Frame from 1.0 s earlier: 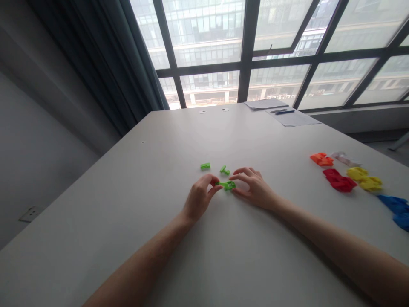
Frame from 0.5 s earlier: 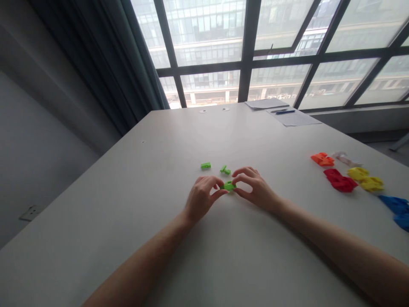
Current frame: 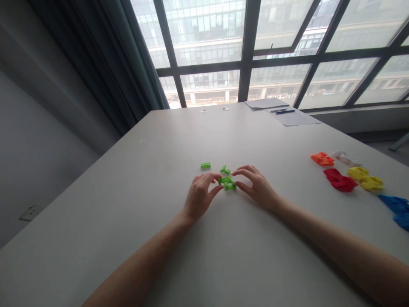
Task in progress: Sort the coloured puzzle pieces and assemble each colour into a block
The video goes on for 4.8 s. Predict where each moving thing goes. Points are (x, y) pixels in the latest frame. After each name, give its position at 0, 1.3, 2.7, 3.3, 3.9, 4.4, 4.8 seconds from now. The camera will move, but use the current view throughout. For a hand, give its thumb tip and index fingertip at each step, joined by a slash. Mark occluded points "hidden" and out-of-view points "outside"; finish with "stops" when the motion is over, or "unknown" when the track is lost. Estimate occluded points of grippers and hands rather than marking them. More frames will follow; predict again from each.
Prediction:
green bar puzzle piece: (206, 165) (206, 165) (227, 188) (230, 194) stops
left hand: (223, 187)/(221, 179) (216, 183)/(218, 177) (227, 187)/(221, 184) (228, 198)/(227, 184) stops
right hand: (235, 183)/(232, 178) (234, 187)/(232, 183) (232, 191)/(232, 188) (236, 195)/(235, 192) (235, 193)/(234, 187) (233, 193)/(233, 185) (234, 190)/(232, 183)

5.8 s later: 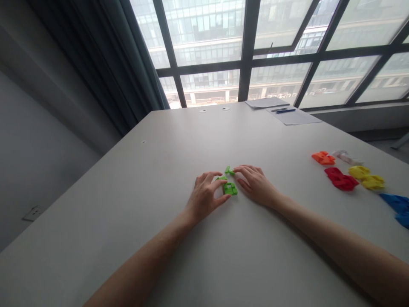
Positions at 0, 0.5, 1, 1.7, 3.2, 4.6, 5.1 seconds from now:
green cross-shaped puzzle piece: (229, 171) (231, 172) (232, 173) (231, 178) (229, 187) (226, 198) (227, 197)
left hand: (227, 195)/(228, 184) (227, 192)/(227, 182) (220, 182)/(222, 180) (225, 186)/(225, 177) (228, 191)/(227, 182) (222, 204)/(223, 194) (223, 203)/(222, 193)
right hand: (238, 179)/(232, 174) (238, 179)/(232, 174) (237, 180)/(232, 175) (235, 181)/(239, 177) (233, 191)/(236, 188) (239, 192)/(232, 185) (239, 193)/(230, 185)

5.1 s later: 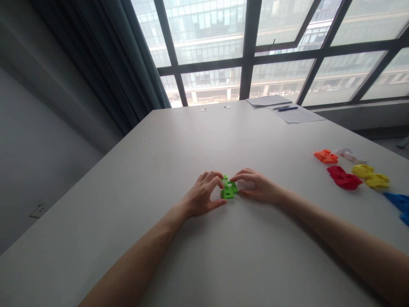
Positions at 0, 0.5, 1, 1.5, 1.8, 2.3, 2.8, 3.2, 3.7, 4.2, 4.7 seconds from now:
green notched puzzle piece: (225, 178) (225, 178) (225, 178) (222, 181) (219, 178) (228, 182) (229, 184) (230, 185) (230, 186) (230, 187) (226, 188)
left hand: (224, 201)/(222, 191) (225, 200)/(223, 190) (225, 196)/(222, 185) (219, 185)/(219, 181) (217, 182)/(217, 180) (224, 186)/(224, 182) (227, 191)/(225, 184) (228, 193)/(225, 187) (229, 196)/(227, 192) (229, 197)/(232, 189) (226, 192)/(225, 187)
right hand: (239, 191)/(230, 183) (239, 192)/(230, 183) (240, 190)/(232, 183) (241, 181)/(235, 176) (240, 180)/(235, 177) (239, 182)/(234, 174) (237, 185)/(236, 184) (237, 184)/(234, 183) (237, 186)/(232, 184) (236, 186)/(232, 186) (237, 186)/(238, 185)

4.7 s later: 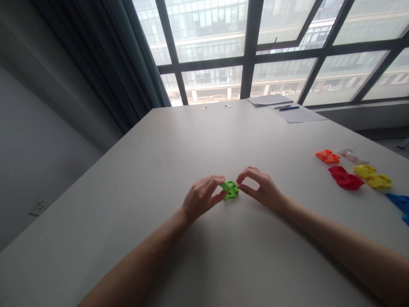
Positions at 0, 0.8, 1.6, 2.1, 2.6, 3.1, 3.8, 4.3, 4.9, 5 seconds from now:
green notched puzzle piece: (227, 188) (228, 194) (233, 199) stops
left hand: (227, 192)/(226, 186) (235, 201)/(228, 192) (229, 210)/(234, 180) (229, 204)/(233, 181) (228, 204)/(232, 180) (230, 204)/(233, 181) (205, 174)/(209, 167) (206, 177)/(211, 173) stops
right hand: (238, 185)/(240, 185) (235, 194)/(237, 193) (242, 201)/(242, 199) (240, 200)/(241, 194) (239, 202)/(240, 190) (240, 200)/(240, 191) (247, 171)/(248, 173) (242, 181)/(239, 178) stops

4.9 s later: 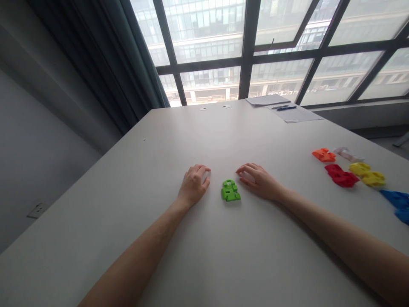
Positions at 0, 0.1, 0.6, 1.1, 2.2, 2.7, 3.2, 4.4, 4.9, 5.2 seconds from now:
green arched puzzle piece: (229, 183) (229, 183) (230, 184) (253, 187) (361, 197) stops
green notched puzzle piece: (233, 197) (233, 197) (232, 197) (256, 200) (376, 212) stops
green bar puzzle piece: (231, 188) (231, 188) (230, 189) (255, 192) (367, 202) stops
green cross-shaped puzzle piece: (228, 194) (228, 194) (228, 194) (252, 196) (367, 208) stops
right hand: (240, 178)/(237, 176) (240, 179)/(236, 176) (235, 204)/(219, 181) (260, 203)/(242, 183) (377, 219)/(354, 189) (288, 176)/(274, 168) (245, 181)/(238, 174) stops

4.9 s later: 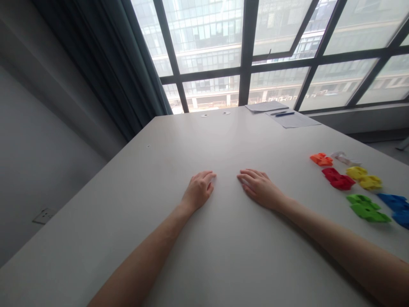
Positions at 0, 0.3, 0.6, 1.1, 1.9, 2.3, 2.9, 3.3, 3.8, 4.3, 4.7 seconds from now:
green arched puzzle piece: (359, 200) (359, 200) (359, 200) (359, 200) (342, 182) (298, 183) hidden hidden hidden hidden hidden
green notched puzzle piece: (375, 217) (375, 217) (375, 217) (375, 217) (352, 192) (305, 196) hidden hidden hidden hidden hidden
green bar puzzle piece: (367, 206) (367, 206) (367, 206) (367, 206) (347, 185) (301, 188) hidden hidden hidden hidden hidden
green cross-shaped puzzle piece: (366, 211) (366, 211) (366, 211) (366, 211) (346, 188) (299, 192) hidden hidden hidden hidden hidden
orange puzzle pieces: (321, 159) (321, 159) (321, 159) (321, 159) (323, 154) (281, 156) (199, 167) (184, 168) (184, 168) (169, 168) (163, 168)
red puzzle pieces: (338, 179) (338, 179) (338, 179) (338, 179) (333, 166) (283, 172) (201, 180) (190, 180) (180, 179) (164, 190) (165, 190)
yellow puzzle pieces: (364, 178) (364, 178) (364, 178) (364, 178) (346, 165) (296, 167) (217, 182) (213, 187) (212, 187) (181, 191) (185, 198)
blue puzzle pieces: (398, 209) (398, 209) (398, 209) (398, 209) (368, 187) (316, 191) (236, 202) (241, 203) (228, 186) (184, 186) (190, 188)
white puzzle pieces: (345, 159) (345, 159) (345, 159) (345, 159) (336, 152) (290, 153) (244, 165) (206, 174) (198, 183) (169, 201) (170, 203)
left hand: (209, 184)/(217, 176) (209, 183)/(216, 174) (209, 183)/(216, 174) (279, 222)/(291, 213) (344, 193)/(337, 169) (264, 147)/(264, 143) (226, 211)/(220, 187) (200, 187)/(198, 171) (191, 193)/(198, 184) (164, 187)/(168, 177) (163, 189)/(167, 174)
right hand: (244, 185)/(237, 179) (244, 185)/(237, 178) (264, 205)/(251, 196) outside/(407, 187) (335, 143)/(323, 147) (287, 148)/(280, 150) (207, 163)/(200, 159) (220, 192)/(212, 174) (230, 195)/(223, 177) (181, 172)/(174, 163) (175, 175)/(173, 176)

